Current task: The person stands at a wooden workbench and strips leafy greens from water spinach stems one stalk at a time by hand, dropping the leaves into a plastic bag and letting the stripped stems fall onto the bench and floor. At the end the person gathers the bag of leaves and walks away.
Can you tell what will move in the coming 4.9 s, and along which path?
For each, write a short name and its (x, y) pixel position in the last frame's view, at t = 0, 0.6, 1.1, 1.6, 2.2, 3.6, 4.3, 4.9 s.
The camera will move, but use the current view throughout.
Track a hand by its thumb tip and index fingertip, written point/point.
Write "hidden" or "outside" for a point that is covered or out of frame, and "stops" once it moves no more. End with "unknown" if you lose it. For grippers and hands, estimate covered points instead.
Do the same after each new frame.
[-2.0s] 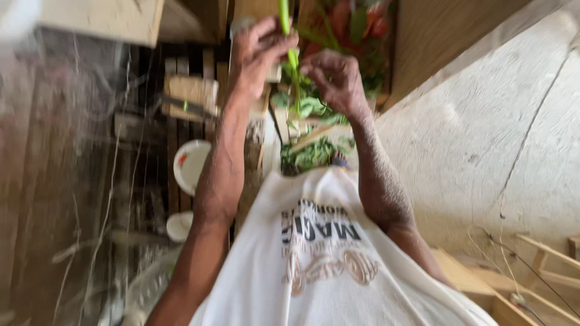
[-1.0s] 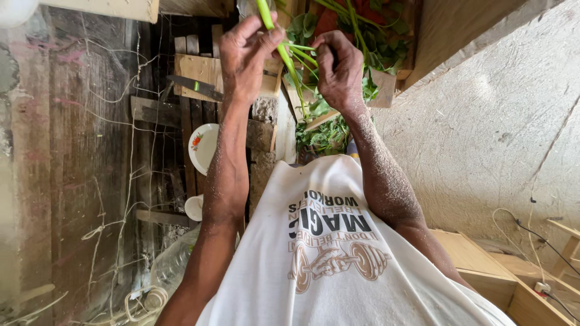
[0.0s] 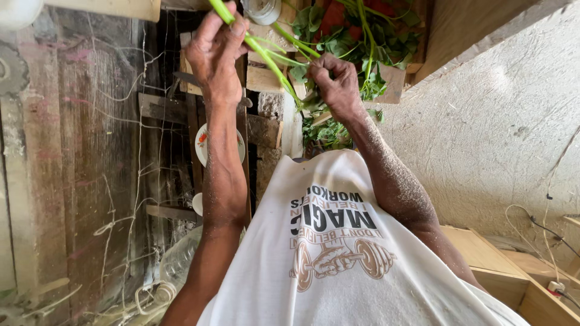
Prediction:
water spinach stalk: (258, 50) (245, 52) (242, 43) (237, 43) (230, 39) (245, 55) (258, 97) (291, 163)
left hand: (232, 22)/(227, 6) (218, 18)/(215, 8) (224, 16)/outside (221, 17)/outside (216, 20)/(208, 19) (244, 41)/(238, 39) (267, 97)/(266, 99) (289, 153)/(293, 155)
right hand: (320, 67)/(315, 77) (293, 101)/(289, 100) (281, 100)/(286, 95) (292, 87)/(291, 91) (288, 84)/(291, 68) (305, 53)/(293, 60) (277, 105)/(275, 109) (182, 226)/(187, 230)

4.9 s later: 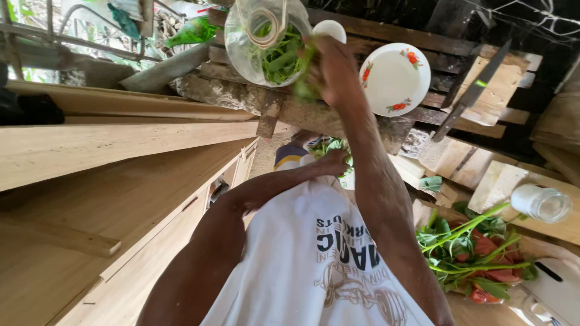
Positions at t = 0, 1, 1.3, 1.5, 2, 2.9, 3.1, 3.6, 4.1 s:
water spinach stalk: (467, 226) (457, 228) (477, 260) (491, 278) (515, 298) (539, 272) (537, 250) (552, 255) (551, 234)
left hand: (359, 165)/(353, 165) (477, 235)/(477, 217) (509, 269)/(508, 259) (517, 281)/(520, 272) (539, 298)/(559, 310) outside outside outside outside
right hand: (318, 36)/(308, 40) (450, 241)/(451, 239) (461, 289)/(458, 282) (455, 289)/(452, 279) (477, 257)/(477, 249) (465, 283)/(471, 282) (455, 255)/(457, 250) (442, 267)/(443, 259) (464, 241)/(459, 231)

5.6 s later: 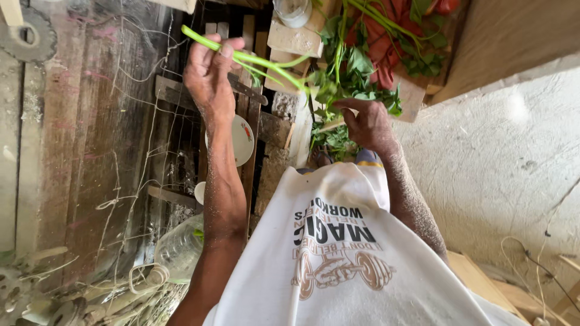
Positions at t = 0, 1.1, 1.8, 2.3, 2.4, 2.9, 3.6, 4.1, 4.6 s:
water spinach stalk: (249, 59) (256, 63) (261, 70) (293, 90) (297, 91) (263, 95) (300, 157) hidden hidden
left hand: (226, 47)/(222, 36) (237, 51)/(231, 42) (247, 61)/(243, 55) (282, 91)/(278, 84) (285, 91)/(280, 83) (271, 97)/(266, 90) (298, 150)/(295, 148) (327, 149)/(325, 144) (315, 111)/(319, 110)
right hand: (347, 106)/(337, 101) (322, 89)/(316, 95) (309, 89)/(302, 82) (334, 84)/(327, 95) (340, 80)/(333, 90) (293, 101)/(285, 96) (214, 179)/(215, 180) (189, 230)/(184, 231) outside

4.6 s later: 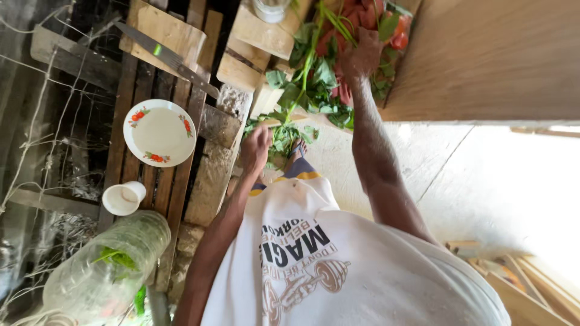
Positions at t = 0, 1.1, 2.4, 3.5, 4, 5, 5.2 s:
water spinach stalk: (306, 68) (303, 80) (222, 24) (240, 32) (217, 38) (243, 88) (252, 102)
left hand: (272, 120)/(274, 119) (313, 67)/(310, 63) (228, 30)/(232, 18) (250, 41)/(255, 29) (234, 48)/(232, 36) (264, 105)/(259, 91) (271, 115)/(268, 101)
right hand: (346, 30)/(356, 13) (332, 77)/(328, 77) (320, 102)/(312, 106) (283, 109)/(273, 101) (316, 86)/(308, 92) (277, 107)/(270, 109) (276, 121)/(273, 121)

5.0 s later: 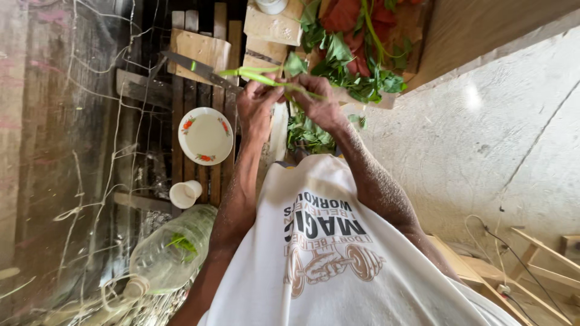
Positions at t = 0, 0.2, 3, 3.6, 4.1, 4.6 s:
water spinach stalk: (263, 80) (274, 92) hidden hidden hidden hidden
water spinach stalk: (372, 29) (372, 29) (372, 29) (372, 29) outside outside
left hand: (280, 90)/(275, 78) (290, 99)/(287, 87) unknown
right hand: (291, 88)/(286, 93) (291, 102)/(290, 104) (355, 64)/(359, 54) outside (332, 30)/outside (385, 4)/outside

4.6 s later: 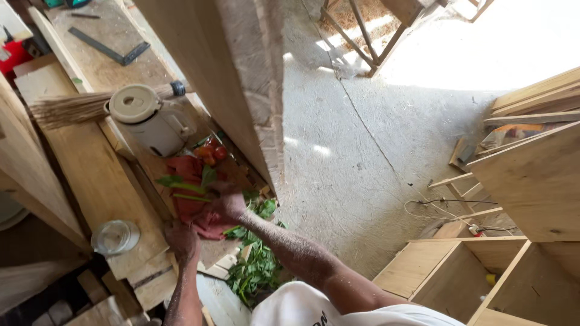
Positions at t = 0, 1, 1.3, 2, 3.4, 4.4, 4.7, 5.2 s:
water spinach stalk: (192, 190) (163, 233) (170, 239) (157, 262) (122, 280) (153, 276) (167, 278) (171, 293)
left hand: (192, 206)/(179, 202) (148, 227)/(142, 224) (162, 241)/(155, 237) (144, 248)/(144, 244) (115, 260)/(108, 255) (155, 269)/(164, 258) (170, 276)/(176, 259) (187, 284)/(194, 273)
right hand: (199, 187)/(198, 178) (226, 221)/(222, 218) (196, 240)/(192, 234) (226, 232)/(223, 233) (194, 261)/(187, 264) (207, 247)/(205, 253) (201, 249)/(197, 246) (196, 292)/(193, 287)

